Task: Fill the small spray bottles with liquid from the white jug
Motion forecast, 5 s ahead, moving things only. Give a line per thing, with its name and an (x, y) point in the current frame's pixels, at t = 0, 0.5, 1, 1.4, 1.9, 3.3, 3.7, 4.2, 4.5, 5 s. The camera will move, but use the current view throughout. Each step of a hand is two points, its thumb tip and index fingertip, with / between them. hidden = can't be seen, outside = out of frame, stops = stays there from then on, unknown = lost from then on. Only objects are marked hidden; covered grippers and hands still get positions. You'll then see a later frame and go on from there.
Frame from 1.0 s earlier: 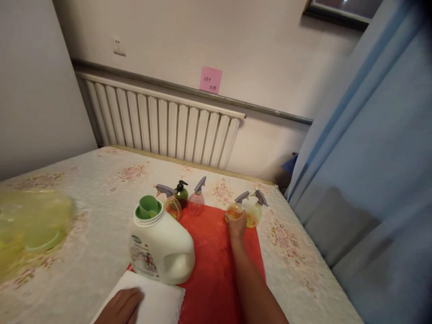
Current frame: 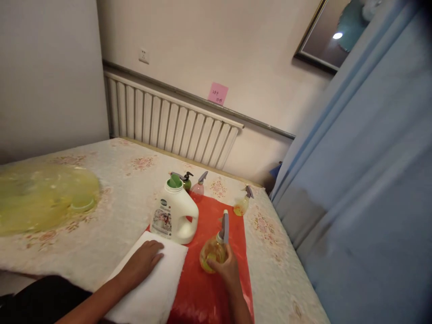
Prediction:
round yellow spray bottle: (213, 255) (182, 311) (176, 323) outside (179, 321) (174, 310) (175, 311) (184, 301) (199, 282) (205, 215)
gray trigger spray head with tube: (225, 227) (190, 272) (188, 277) (182, 284) (179, 286) hidden (154, 246) (126, 228) (117, 235) (125, 247)
left hand: (163, 253)/(166, 250) (191, 287)/(202, 278) (188, 291)/(190, 280) (187, 297)/(191, 292) (183, 295)/(185, 296) unknown
right hand: (209, 259)/(215, 240) (178, 321)/(187, 273) outside/(182, 289) outside/(182, 289) outside/(178, 300) (171, 323)/(183, 275) (170, 323)/(182, 277) (182, 312)/(194, 270) (197, 287)/(206, 255) (200, 222)/(207, 198)

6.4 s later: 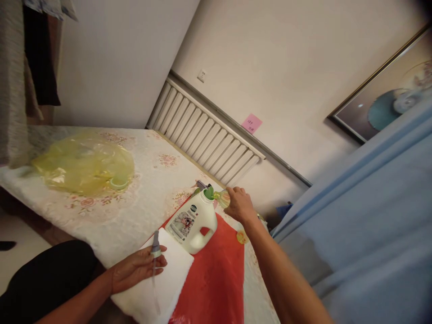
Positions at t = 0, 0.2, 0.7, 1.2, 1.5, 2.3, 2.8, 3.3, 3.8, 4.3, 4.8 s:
round yellow spray bottle: (223, 198) (223, 198) (224, 197) (223, 195) (222, 194) (221, 194) (225, 213) (222, 270) (219, 282) (214, 283) (212, 287)
gray trigger spray head with tube: (156, 245) (156, 245) (156, 245) (156, 245) (156, 245) (157, 245) (174, 233) (205, 209) (218, 222) (224, 244) (217, 252)
left hand: (156, 255)/(165, 249) (156, 255)/(164, 250) (156, 256)/(163, 251) (156, 256)/(162, 251) (156, 256)/(161, 252) (158, 256)/(162, 253) (176, 246)/(181, 240) (211, 229)/(212, 216) (225, 245)/(224, 229) (227, 265)/(229, 250) (218, 273)/(221, 259)
right hand: (229, 206)/(226, 192) (229, 205)/(227, 191) (232, 203)/(228, 190) (232, 199)/(227, 187) (230, 196)/(225, 186) (227, 198)/(222, 187) (224, 223)/(227, 205) (217, 281)/(226, 254) (214, 296)/(224, 263) (208, 294)/(219, 263) (203, 297)/(214, 264)

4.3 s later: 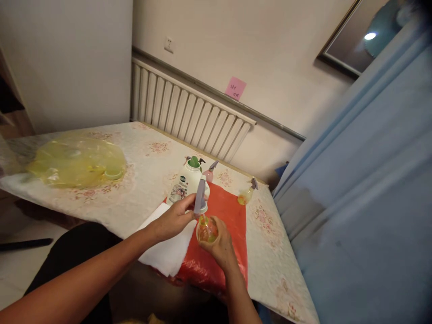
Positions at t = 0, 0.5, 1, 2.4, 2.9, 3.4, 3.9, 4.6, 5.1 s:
round yellow spray bottle: (207, 231) (204, 234) (201, 234) (199, 240) (200, 237) (199, 241) (196, 246) stops
gray trigger spray head with tube: (200, 196) (201, 206) (202, 204) (200, 208) (202, 205) (205, 210) (204, 214) (204, 210) (207, 209)
left hand: (204, 211)/(208, 201) (202, 221)/(206, 211) (203, 220)/(204, 214) (200, 220)/(207, 207) (206, 220)/(208, 215) (205, 218)/(208, 215) (205, 222)/(208, 219) (204, 222)/(209, 222) (209, 224)/(209, 219)
right hand: (202, 240)/(210, 217) (197, 242)/(205, 218) (193, 244)/(203, 217) (191, 247)/(202, 222) (191, 244)/(201, 221) (192, 246)/(199, 225) (192, 251)/(196, 231) (191, 255)/(197, 228) (193, 250)/(199, 227)

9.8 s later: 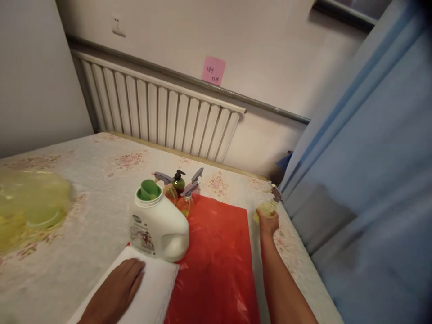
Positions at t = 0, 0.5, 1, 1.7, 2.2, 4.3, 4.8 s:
ribbed yellow spray bottle: (266, 211) (234, 305) hidden hidden hidden outside (175, 226)
gray spray head with pale green trigger: (275, 193) (251, 254) hidden hidden hidden hidden (87, 302)
left hand: (145, 274)/(146, 266) (144, 275)/(149, 269) outside outside outside (56, 310)/(90, 283) (135, 299)/(152, 291)
right hand: (258, 208)/(270, 209) (228, 290)/(237, 257) outside outside outside outside/(200, 302) (194, 233)/(199, 199)

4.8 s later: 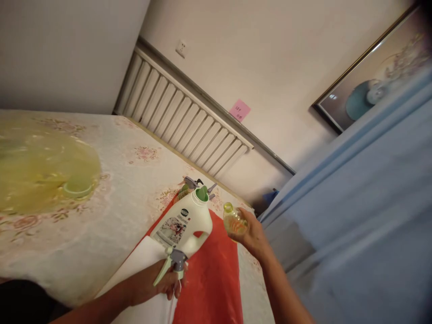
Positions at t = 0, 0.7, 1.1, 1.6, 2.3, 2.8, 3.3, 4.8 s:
ribbed yellow spray bottle: (235, 222) (222, 198) (221, 198) (222, 196) (219, 193) (224, 201) (219, 286) hidden
gray spray head with pale green trigger: (175, 260) (171, 257) (172, 257) (172, 257) (171, 258) (167, 262) (155, 256) hidden
left hand: (180, 273)/(184, 272) (176, 271)/(180, 272) (176, 271)/(180, 273) (176, 273)/(179, 272) (176, 272)/(179, 272) (173, 274)/(176, 275) (170, 268)/(172, 256) unknown
right hand: (231, 232)/(235, 208) (231, 208)/(225, 188) (232, 205)/(224, 186) (235, 201)/(225, 184) (232, 196)/(222, 181) (233, 212)/(228, 191) (213, 296)/(222, 267) unknown

